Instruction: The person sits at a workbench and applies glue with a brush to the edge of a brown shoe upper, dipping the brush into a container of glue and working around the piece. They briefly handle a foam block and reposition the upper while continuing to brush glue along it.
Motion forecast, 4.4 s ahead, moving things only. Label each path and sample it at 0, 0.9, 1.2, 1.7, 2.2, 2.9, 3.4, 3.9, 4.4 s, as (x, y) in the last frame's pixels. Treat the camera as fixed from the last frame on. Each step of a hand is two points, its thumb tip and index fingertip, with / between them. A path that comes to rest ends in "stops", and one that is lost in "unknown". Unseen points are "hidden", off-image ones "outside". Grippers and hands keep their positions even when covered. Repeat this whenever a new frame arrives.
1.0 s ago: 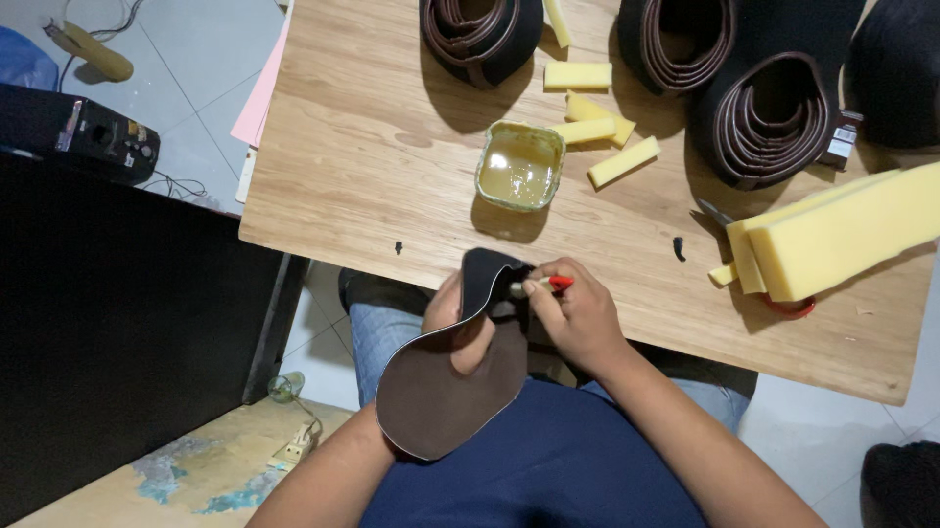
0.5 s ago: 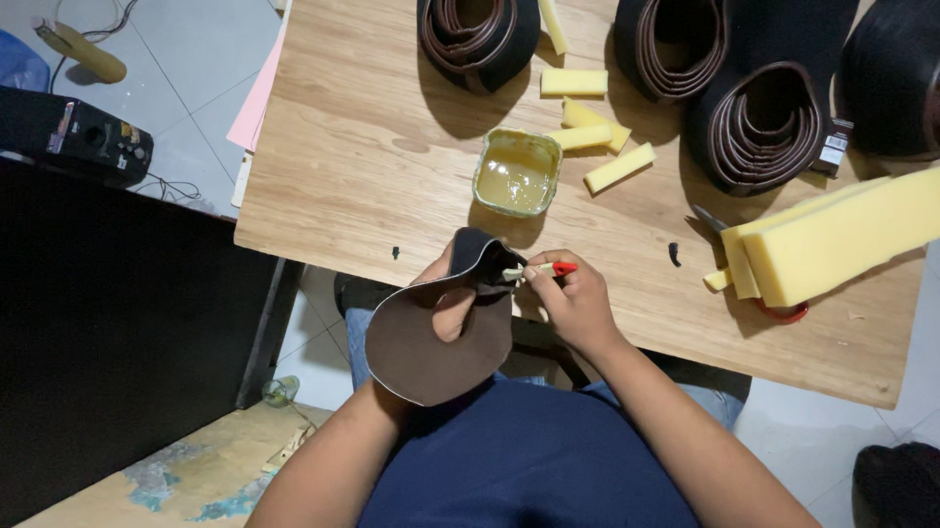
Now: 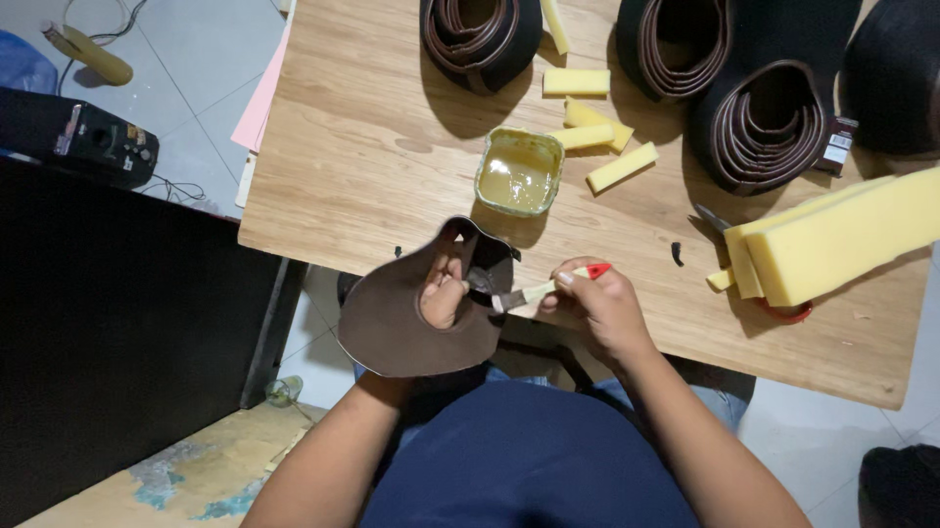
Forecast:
brown and black shoe upper: (419, 311) (427, 316) (426, 327) (428, 311) (430, 327) (433, 330) (429, 304) (428, 287) (439, 289)
glue brush with red-tipped handle: (549, 287) (545, 276) (545, 280) (533, 296) (532, 302) (550, 290) (553, 182) (552, 240) (502, 279)
left hand: (481, 283)/(485, 265) (490, 321)/(517, 282) (488, 302)/(493, 246) (481, 288)/(481, 237) (480, 289)/(485, 288) (498, 286)/(498, 269) (479, 292)/(478, 246) (467, 273)/(468, 234) (477, 280)/(480, 241)
right hand: (563, 275)/(557, 275) (548, 298)/(550, 284) (544, 294)/(545, 281) (538, 310)/(535, 296) (535, 319)/(533, 306) (556, 308)/(554, 298) (547, 192)/(558, 177) (563, 235)/(557, 227) (500, 288)/(501, 276)

